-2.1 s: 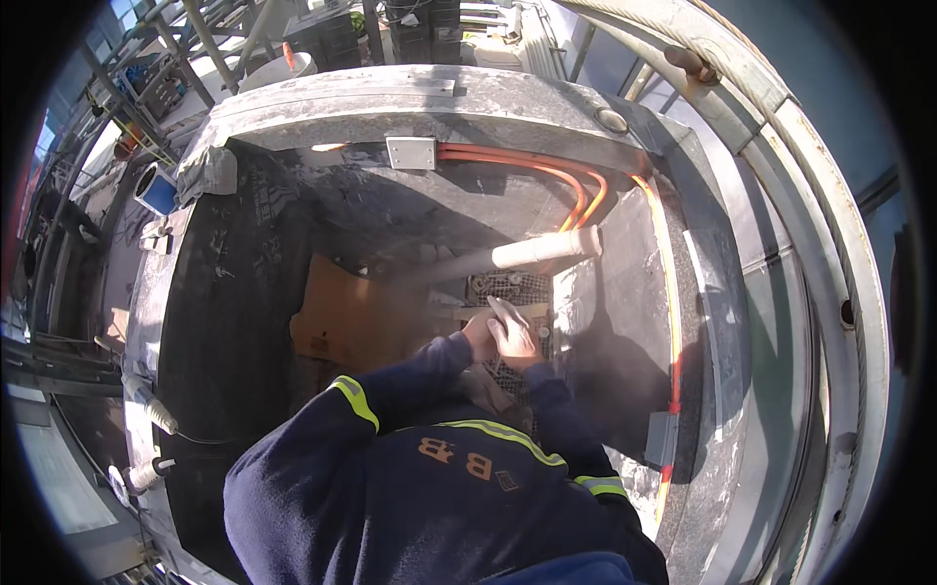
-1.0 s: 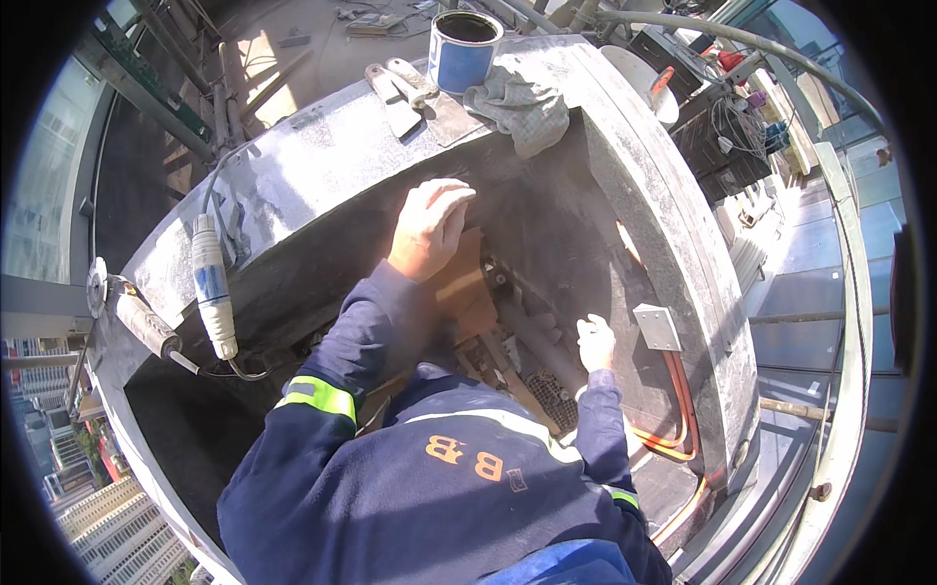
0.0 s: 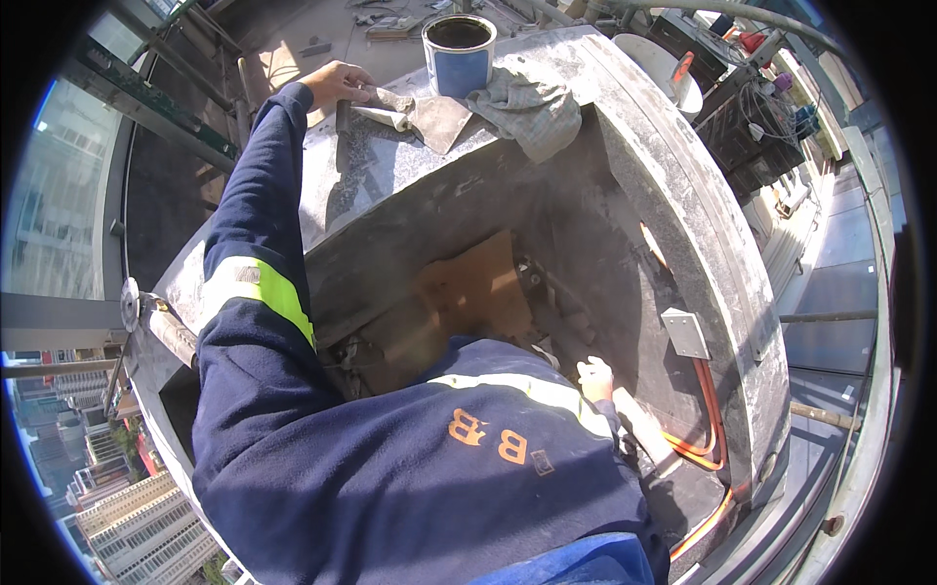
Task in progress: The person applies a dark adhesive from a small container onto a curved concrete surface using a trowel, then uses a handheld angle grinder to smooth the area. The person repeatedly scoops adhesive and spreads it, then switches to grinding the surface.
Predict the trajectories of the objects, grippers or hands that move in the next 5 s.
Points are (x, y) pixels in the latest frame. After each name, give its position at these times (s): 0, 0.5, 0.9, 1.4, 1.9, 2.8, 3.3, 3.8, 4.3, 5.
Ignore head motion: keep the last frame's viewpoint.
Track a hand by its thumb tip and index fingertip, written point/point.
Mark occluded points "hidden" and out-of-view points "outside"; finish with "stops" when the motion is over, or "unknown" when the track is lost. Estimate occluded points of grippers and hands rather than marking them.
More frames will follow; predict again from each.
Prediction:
wide metal scraper with crusted handle: (420, 114) (396, 120) (325, 73) (569, 112) (586, 224) (612, 279) (610, 289) (607, 292) (691, 320) (742, 381)
narrow putty knife: (343, 124) (317, 166) (253, 171) (529, 230) (628, 277) (648, 306) (651, 344) (640, 347) (719, 374) (747, 497)
left hand: (367, 97)/(372, 86) (353, 118)/(352, 99) (285, 86)/(281, 62) (516, 175)/(488, 145) (534, 253)/(524, 245) (583, 297)/(595, 277) (572, 290)/(585, 267) (570, 294)/(578, 270) (662, 320)/(676, 298) (729, 381)/(727, 379)
right hand: (578, 364)/(579, 374) (568, 322)/(576, 311) (544, 297)/(549, 277) (554, 222)/(507, 212) (615, 271)/(608, 273) (643, 327)/(640, 316) (659, 366)/(659, 356) (646, 369)/(655, 352) (713, 394)/(727, 378) (745, 432)/(748, 424)

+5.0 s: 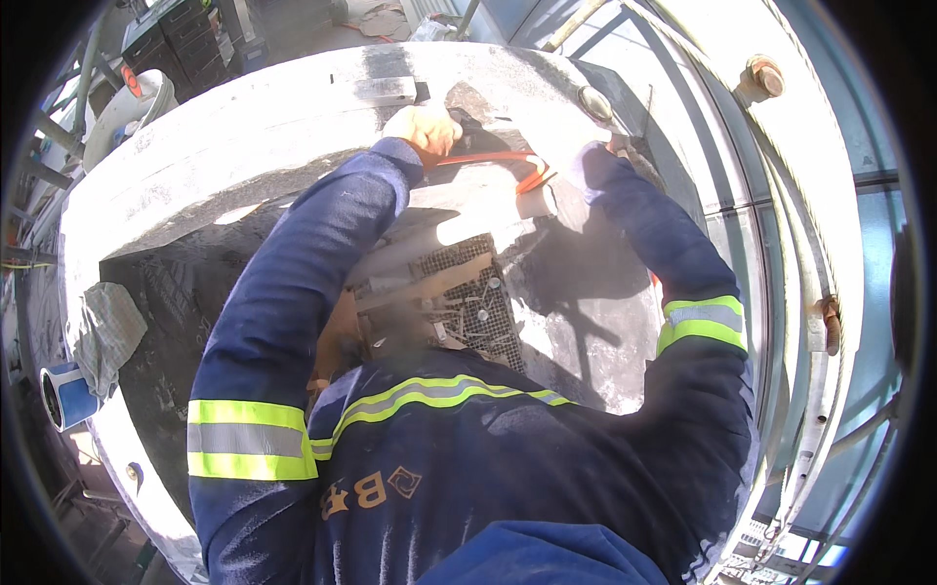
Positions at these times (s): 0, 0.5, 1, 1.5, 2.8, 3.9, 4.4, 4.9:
wide metal scraper with crusted handle: (458, 111) (458, 105) (467, 104) (462, 99) (468, 106) (446, 133) stops
left hand: (440, 135)/(438, 136) (434, 128)/(435, 124) (442, 130)/(445, 128) (444, 126)/(445, 125) (443, 127)/(445, 123) (449, 137)/(456, 159) (452, 135)/(458, 155) (453, 134)/(464, 153)
right hand: (526, 127)/(520, 116) (520, 128)/(516, 119) (522, 125)/(516, 114) (511, 111)/(504, 100) (494, 109)/(490, 96) (492, 124)/(493, 115) (460, 103)/(460, 92) (466, 124)/(464, 114)

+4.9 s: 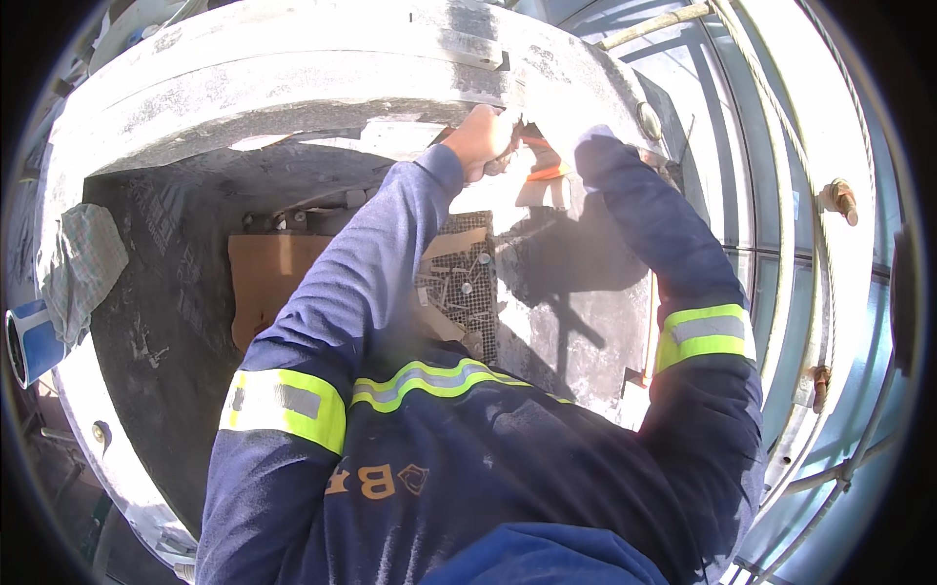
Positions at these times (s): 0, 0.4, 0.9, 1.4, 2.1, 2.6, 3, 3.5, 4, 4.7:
wide metal scraper with crusted handle: (511, 105) (517, 109) (516, 103) (500, 129) (541, 170) (535, 169) (531, 182) (519, 170) (508, 162) (491, 176)
narrow putty knife: hidden hidden hidden hidden (568, 204) (554, 197) (581, 191) (520, 199) (503, 190) (538, 189)
left hand: (517, 113)/(521, 135) (516, 111)/(521, 134) (514, 113)/(519, 136) (492, 137)/(502, 140) (525, 181)/(537, 185) (516, 185)/(528, 187) (517, 203)/(527, 192) (508, 209)/(516, 179) (475, 214)/(490, 169) (482, 220)/(464, 170)
right hand: (530, 106)/(527, 95) (543, 118)/(545, 111) (547, 125)/(547, 115) (586, 164)/(587, 150) (562, 231)/(586, 191) (547, 231)/(579, 181) (552, 227)/(566, 186) (523, 231)/(532, 190) (509, 231)/(521, 190) (512, 228)/(531, 190)

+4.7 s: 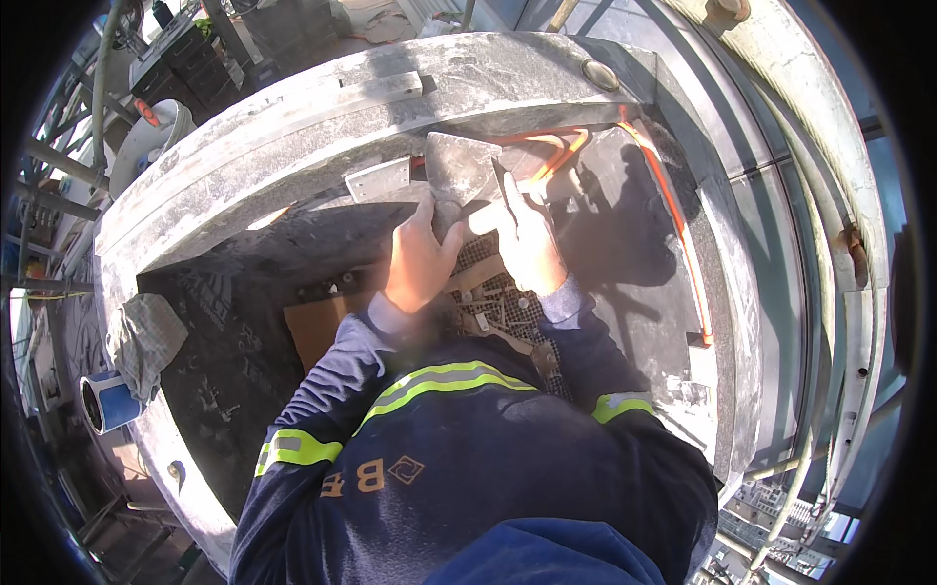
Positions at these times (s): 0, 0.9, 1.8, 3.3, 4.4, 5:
wide metal scraper with crusted handle: (454, 184) (443, 184) (472, 119) (470, 107) (500, 99) (481, 99)
narrow putty knife: (502, 180) (451, 212) hidden hidden (505, 110) (583, 58)
left hand: (459, 225)/(431, 188) (445, 235)/(442, 203) (480, 120)/(488, 130) (493, 117)/(502, 132) (511, 137)/(501, 127) (489, 153)/(468, 117)
right hand: (491, 223)/(498, 183) (467, 235)/(458, 212) (530, 109)/(524, 97) (476, 88)/(473, 80) (526, 112)/(514, 90) (589, 74)/(591, 60)

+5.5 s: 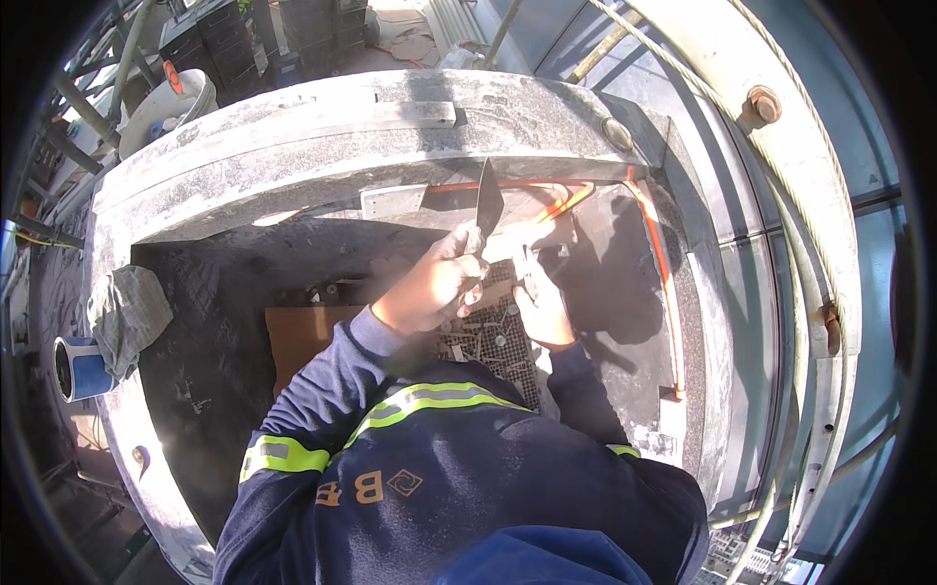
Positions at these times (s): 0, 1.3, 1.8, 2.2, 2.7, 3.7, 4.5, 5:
wide metal scraper with crusted handle: (485, 216) (554, 152) (502, 127) (500, 126) (521, 127) (525, 139) (505, 108) (533, 153)
narrow putty knife: (524, 263) (478, 160) (486, 159) (485, 156) (494, 157) stops
left hand: (481, 264)/(488, 224) (481, 154)/(491, 166) (496, 161)/(502, 170) (498, 161)/(503, 172) (505, 162)/(511, 175) (507, 163)/(512, 175) (502, 161)/(506, 172) (502, 159)/(507, 169)
right hand: (518, 280)/(528, 242) (539, 166)/(532, 148) (498, 151)/(487, 129) (499, 140)/(495, 138) (514, 143)/(513, 140) (509, 154)/(515, 143) (496, 122)/(503, 121) (504, 149)/(503, 141)

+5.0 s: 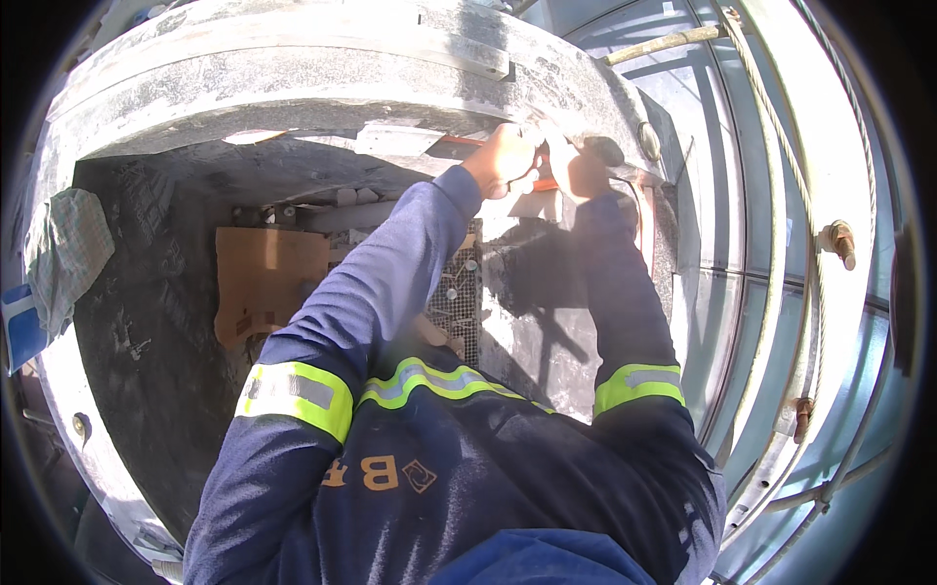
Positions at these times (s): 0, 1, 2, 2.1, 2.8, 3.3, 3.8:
wide metal scraper with crusted handle: (571, 137) (572, 154) (550, 94) (557, 121) (566, 150) (572, 139) (571, 131)
right hand: (543, 123)/(541, 113) (542, 123)/(537, 106) (534, 113)/(536, 100) (536, 122)/(533, 108) (547, 143)/(548, 135) (548, 131)/(556, 116) (549, 131)/(551, 126)

